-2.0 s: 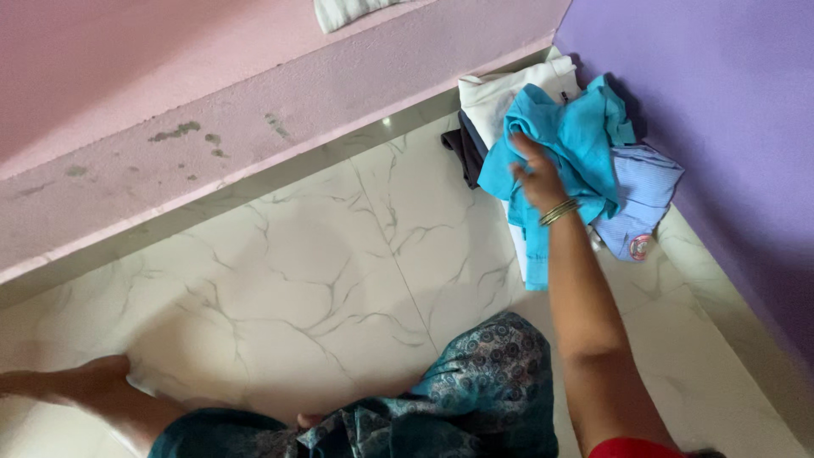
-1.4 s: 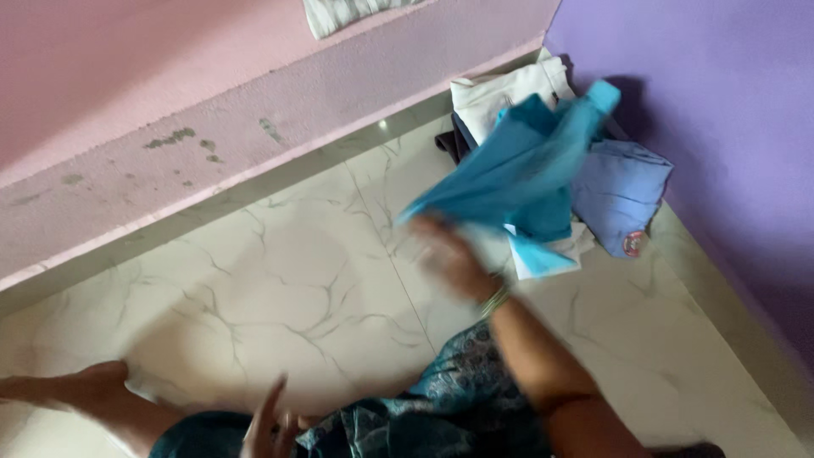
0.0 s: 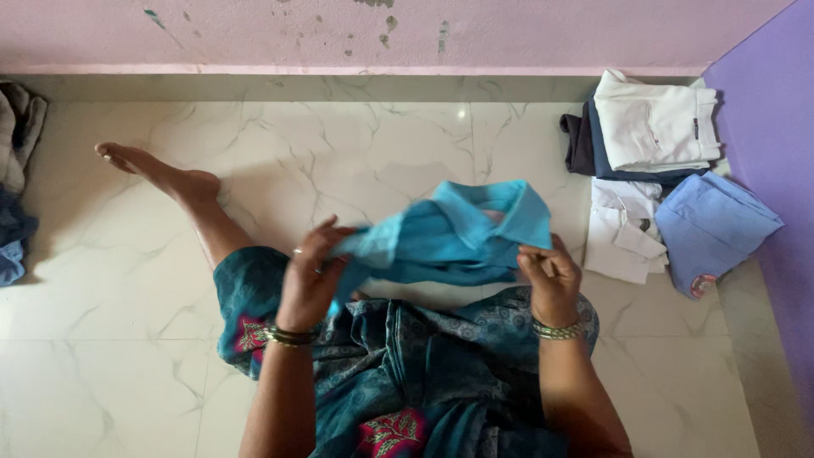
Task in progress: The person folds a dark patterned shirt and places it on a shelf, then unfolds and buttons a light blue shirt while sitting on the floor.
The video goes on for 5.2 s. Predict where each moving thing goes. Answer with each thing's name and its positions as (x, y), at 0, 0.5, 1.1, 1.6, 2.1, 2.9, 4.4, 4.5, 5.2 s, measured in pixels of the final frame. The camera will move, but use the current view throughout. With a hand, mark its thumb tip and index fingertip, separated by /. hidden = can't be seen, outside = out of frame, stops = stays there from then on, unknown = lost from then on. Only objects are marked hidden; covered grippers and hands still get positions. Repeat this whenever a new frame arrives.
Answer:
turquoise button-up shirt: (439, 242) (381, 291) (401, 213) (427, 224) (420, 207) (415, 209) (426, 249) (426, 246) (426, 240)
left hand: (346, 259)/(350, 243) (325, 316)/(345, 304) (193, 231)/(190, 211) (281, 204)/(284, 188) (308, 170)/(288, 146) (382, 277)/(389, 259) (410, 301)/(408, 301) (412, 292)/(409, 293) (412, 214)/(418, 195)
right hand: (522, 260)/(525, 251) (443, 248)/(440, 240) (656, 97)/(655, 95) (585, 184)/(572, 162) (528, 169)/(548, 132) (470, 257)/(462, 252) (457, 284)/(455, 288) (453, 279)/(450, 282) (429, 218)/(420, 186)

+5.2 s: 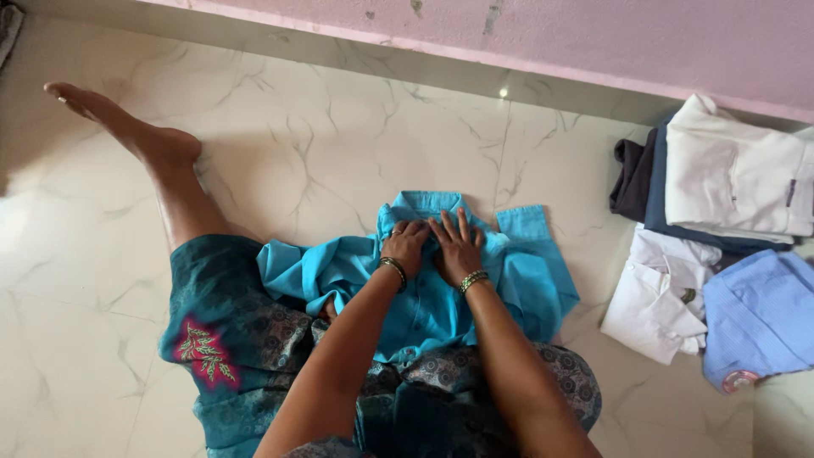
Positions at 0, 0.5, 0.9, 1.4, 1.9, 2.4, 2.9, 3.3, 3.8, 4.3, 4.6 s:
turquoise button-up shirt: (427, 282) (424, 290) (426, 289) (426, 294) (425, 299) (427, 303) (427, 307) (426, 309) (423, 308) stops
left hand: (417, 248)/(429, 227) (413, 260)/(431, 241) (412, 262)/(425, 247) (419, 267)/(424, 252) (418, 280)/(422, 272) (429, 289)/(427, 280) (427, 283)/(425, 276) (426, 284)/(419, 280) (418, 281)/(420, 272) (374, 257)/(377, 253) (364, 243)/(366, 232)
right hand: (436, 257)/(433, 220) (441, 248)/(437, 239) (436, 252)/(425, 240) (434, 258)/(434, 256) (438, 276)/(437, 269) (440, 283)/(441, 274) (438, 277)/(436, 270) (432, 287)/(432, 272) (430, 283)/(425, 273) (457, 277)/(457, 270) (450, 300)/(452, 287)

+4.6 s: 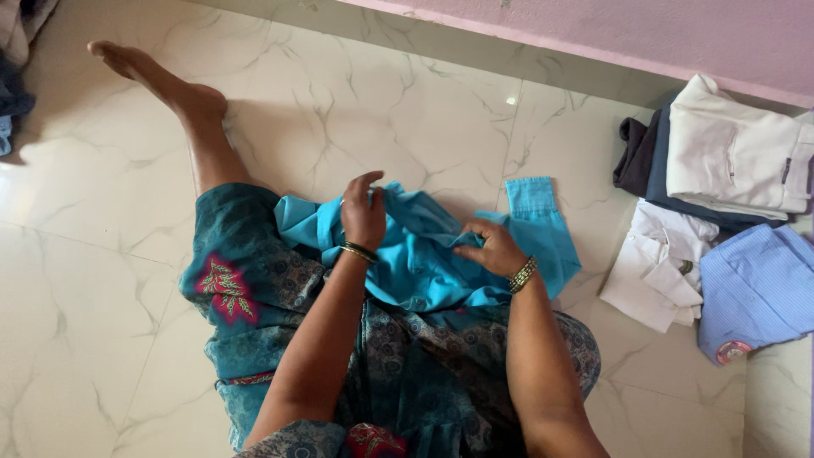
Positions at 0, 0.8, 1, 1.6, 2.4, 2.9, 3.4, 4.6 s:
left hand: (378, 190)/(381, 179) (425, 229)/(427, 235) (424, 227)/(426, 233) (428, 231)/(426, 236) (429, 232)/(428, 240) (430, 237)/(426, 242) (429, 241)/(428, 235) (391, 214)/(387, 214)
right hand: (456, 251)/(459, 240) (475, 211)/(491, 190) (454, 223)/(454, 219) (435, 238)/(441, 237) (436, 238)/(441, 238) (437, 236)/(443, 234) (438, 233)/(440, 231) (493, 207)/(491, 214)

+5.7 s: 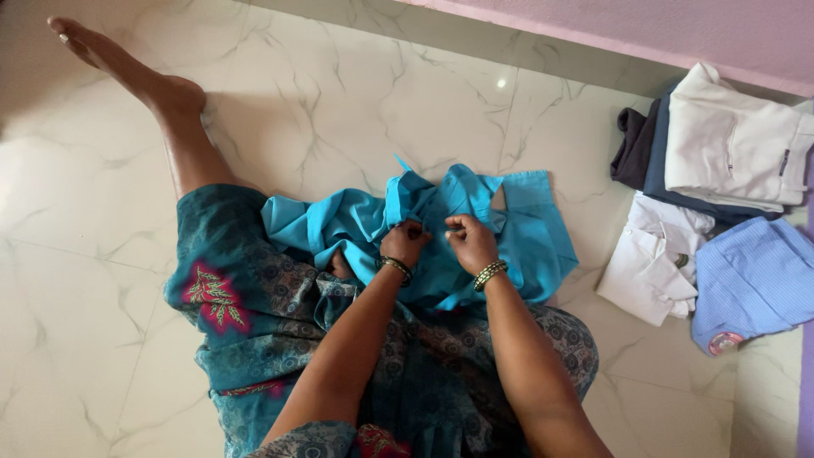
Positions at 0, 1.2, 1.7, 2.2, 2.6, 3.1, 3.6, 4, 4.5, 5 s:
left hand: (428, 235)/(420, 231) (415, 256)/(416, 252) (417, 256)/(418, 252) (417, 260)/(421, 252) (423, 260)/(418, 253) (419, 257)/(415, 253) (401, 241)/(404, 240) (401, 246)/(401, 243) (388, 234)/(387, 231) (423, 271)/(419, 264)
right hand: (445, 234)/(448, 222) (418, 257)/(426, 257) (423, 256)/(430, 259) (426, 257)/(431, 258) (421, 258)/(426, 260) (442, 252)/(444, 258) (460, 246)/(461, 240) (433, 267)/(435, 261) (431, 263)/(437, 268) (430, 261)/(429, 259)

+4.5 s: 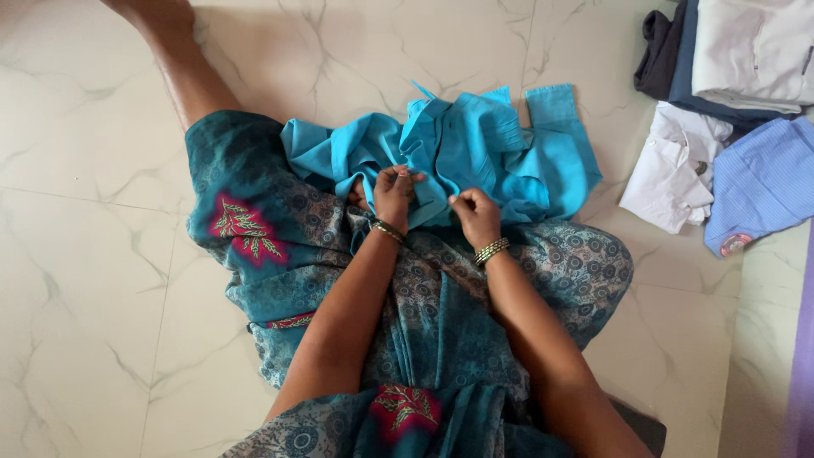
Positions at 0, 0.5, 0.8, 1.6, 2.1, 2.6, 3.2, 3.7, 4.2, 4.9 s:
left hand: (406, 169)/(404, 165) (447, 205)/(442, 197) (424, 195)/(423, 194) (427, 201)/(427, 200) (429, 202)/(435, 199) (415, 195)/(423, 182) (441, 199)/(447, 195) (446, 204)/(438, 195) (429, 195)/(429, 194) (434, 195)/(433, 192)
right hand: (451, 197)/(456, 203) (454, 194)/(451, 193) (459, 189)/(456, 185) (437, 206)/(441, 206) (438, 205)/(437, 205) (487, 189)/(485, 197) (500, 187)/(499, 194) (487, 184)/(487, 167) (452, 193)/(460, 167) (458, 186)/(464, 181)

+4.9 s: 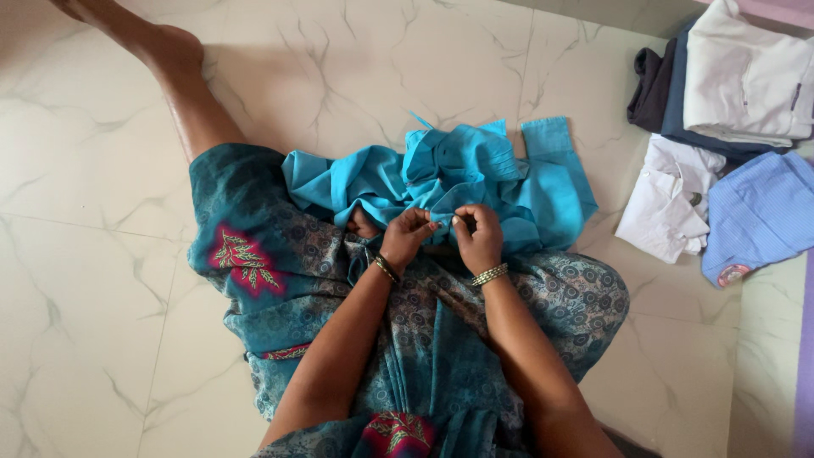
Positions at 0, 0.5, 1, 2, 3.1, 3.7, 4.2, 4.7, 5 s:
left hand: (433, 226)/(432, 222) (429, 230)/(427, 220) (431, 237)/(428, 225) (428, 233)/(427, 218) (404, 210)/(396, 204) (442, 217)/(444, 211) (442, 218)/(440, 218) (438, 220)/(439, 224) (443, 227)/(439, 226)
right hand: (455, 219)/(461, 214) (439, 231)/(438, 226) (436, 236)/(440, 235) (440, 231)/(440, 234) (523, 202)/(517, 205) (521, 208)/(515, 213) (498, 215)/(500, 202) (453, 226)/(453, 215) (451, 229)/(453, 224)

